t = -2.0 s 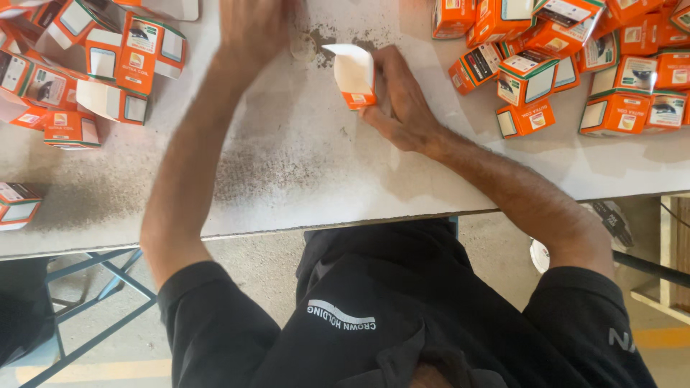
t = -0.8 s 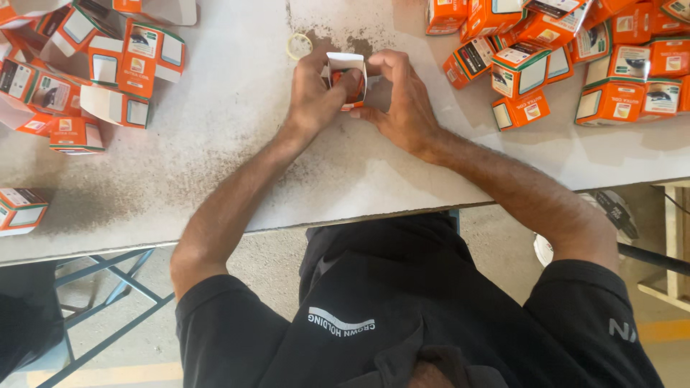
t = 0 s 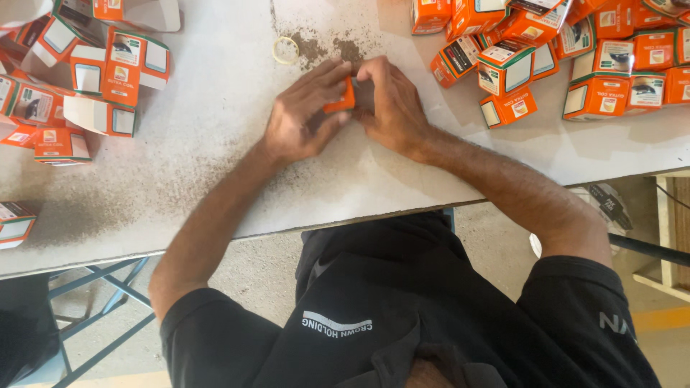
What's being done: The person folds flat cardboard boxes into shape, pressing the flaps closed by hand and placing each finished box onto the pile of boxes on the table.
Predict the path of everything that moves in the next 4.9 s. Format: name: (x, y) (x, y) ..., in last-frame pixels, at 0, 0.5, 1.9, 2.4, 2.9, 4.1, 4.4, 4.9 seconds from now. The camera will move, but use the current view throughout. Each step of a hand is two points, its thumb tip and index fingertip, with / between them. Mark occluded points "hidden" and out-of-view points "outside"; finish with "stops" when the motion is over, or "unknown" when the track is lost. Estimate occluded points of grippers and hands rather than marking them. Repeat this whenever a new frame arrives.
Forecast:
small orange cardboard box: (341, 95) (344, 91) (383, 7) stops
small orange cardboard box: hidden hidden (348, 54) (343, 115) (330, 96) stops
left hand: (347, 113)/(346, 93) (340, 109)/(336, 103) unknown
right hand: (352, 110)/(364, 72) (345, 111)/(358, 63) (342, 85)/(355, 31) (329, 144)/(332, 92) (336, 120)/(337, 73) (340, 133)/(341, 88) (340, 128)/(342, 86) (342, 127)/(342, 101)

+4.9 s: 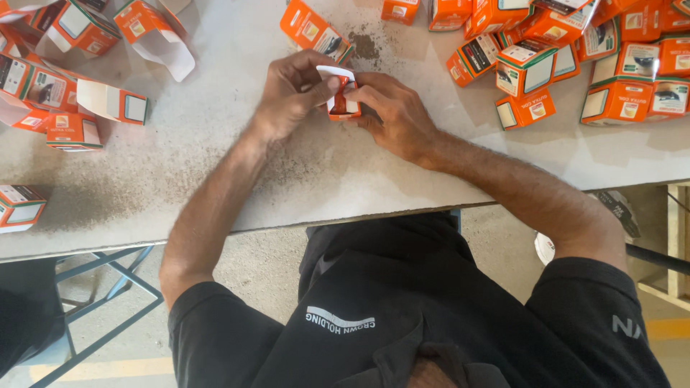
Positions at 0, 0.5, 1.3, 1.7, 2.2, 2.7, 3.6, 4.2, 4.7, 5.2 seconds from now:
small orange cardboard box: (342, 96) (346, 100) (327, 99) (343, 96) hidden hidden hidden hidden hidden hidden
small orange cardboard box: (317, 33) (317, 33) (317, 33) (317, 33) (378, 41) (357, 82) (352, 81) (343, 81) (344, 83) (349, 87)
part in orange plastic packet: hidden hidden outside outside outside outside (355, 86) hidden hidden hidden
left hand: (337, 84)/(340, 74) (342, 121)/(344, 95) (323, 119)/(320, 110) (308, 88)/(292, 51) (340, 54)/(372, 13) outside (348, 91)/(355, 80) (345, 85)/(350, 63) (342, 79)/(343, 67) (350, 102)/(347, 88)
right hand: (351, 122)/(353, 96) (352, 117)/(370, 78) (330, 122)/(335, 80) (361, 109)/(343, 94) (382, 68)/(387, 10) (349, 116)/(357, 67) (351, 115)/(353, 67) (352, 113)/(349, 68) (348, 112)/(354, 80) (352, 111)/(372, 72)

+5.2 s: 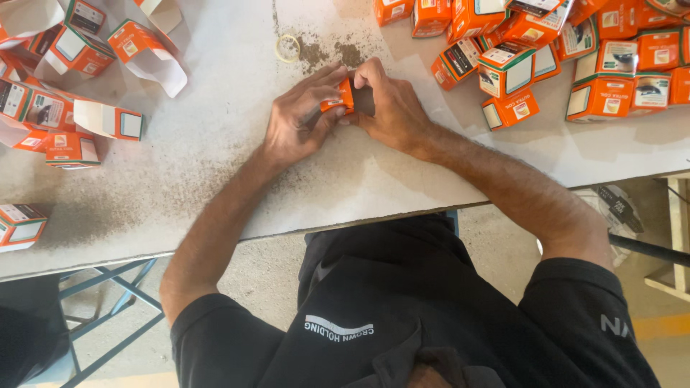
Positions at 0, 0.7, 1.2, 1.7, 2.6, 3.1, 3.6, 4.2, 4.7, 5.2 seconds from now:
small orange cardboard box: (340, 96) (395, 5) stops
small orange cardboard box: hidden hidden (333, 56) (343, 82) (337, 87) (337, 88) (336, 88) (341, 89) (356, 71) hidden
part in orange plastic packet: hidden hidden hidden (257, 14) (336, 87) (339, 84) hidden hidden hidden hidden
left hand: (343, 111)/(339, 97) (242, 59)/(215, 41) unknown
right hand: (345, 119)/(363, 81) (393, 29)/outside (341, 89)/(345, 30) (350, 105)/(347, 59) (346, 115)/(348, 77) (343, 115)/(354, 66) (349, 113)/(338, 82) (347, 110)/(359, 77) (352, 93)/(335, 56) (350, 80)/(342, 31)

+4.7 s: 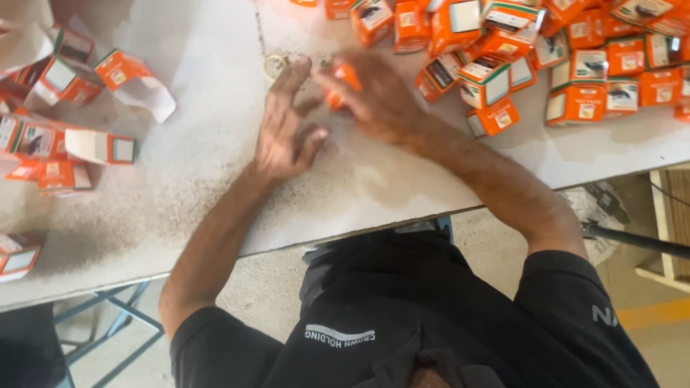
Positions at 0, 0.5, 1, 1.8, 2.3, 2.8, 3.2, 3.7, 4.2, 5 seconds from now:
small orange cardboard box: hidden hidden hidden (320, 121) (321, 128) (346, 115) (349, 100) (344, 102) (327, 116) (323, 126)
part in orange plastic packet: hidden hidden hidden hidden (166, 66) (343, 111) (344, 99) (347, 104) hidden hidden
right hand: (341, 105)/(322, 71) (337, 93)/(328, 47) (338, 92)/(348, 38) (327, 145)/(315, 98) (328, 153)/(324, 110) (355, 134)/(344, 104) (356, 134)/(348, 98) (343, 140)/(351, 88) (339, 140)/(332, 116) (325, 146)/(341, 113)

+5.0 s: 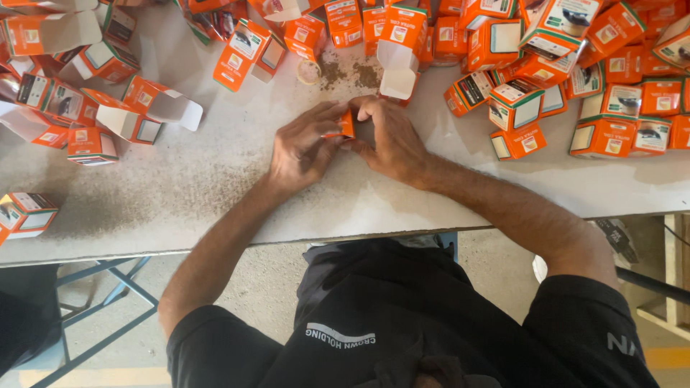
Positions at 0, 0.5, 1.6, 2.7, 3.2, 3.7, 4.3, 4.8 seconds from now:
small orange cardboard box: hidden hidden hidden (433, 104) (397, 155) (380, 148) (378, 151) (372, 140)
part in orange plastic packet: hidden hidden hidden hidden hidden (231, 33) (374, 149) (373, 141)
left hand: (341, 141)/(338, 126) (322, 139)/(321, 120) (499, 77)/outside (232, 36)/(239, 24) unknown
right hand: (343, 145)/(363, 115) (351, 138)/(339, 102) (515, 109)/(605, 46) (404, 105)/(431, 83) (398, 168)/(392, 135) (376, 177)/(384, 130) (373, 169)/(382, 131) (378, 167)/(389, 124)

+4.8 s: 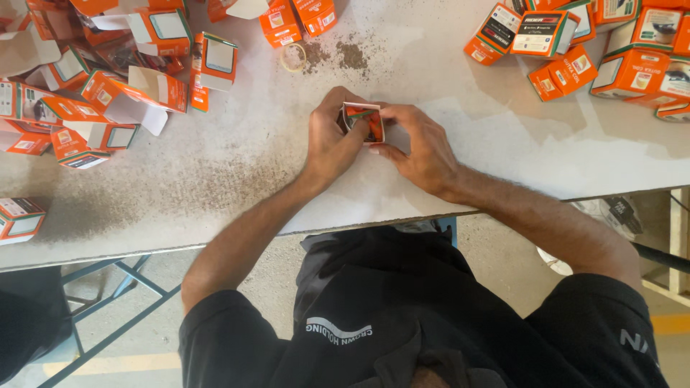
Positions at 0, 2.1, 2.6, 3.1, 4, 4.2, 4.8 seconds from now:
small orange cardboard box: hidden hidden (415, 76) (394, 106) (375, 107) stops
right hand: (372, 151)/(380, 106) (385, 113)/(410, 58) (402, 107)/(409, 57) (389, 129)/(397, 86) (379, 141)/(386, 94) (378, 139)/(386, 94) (387, 134)/(383, 97)

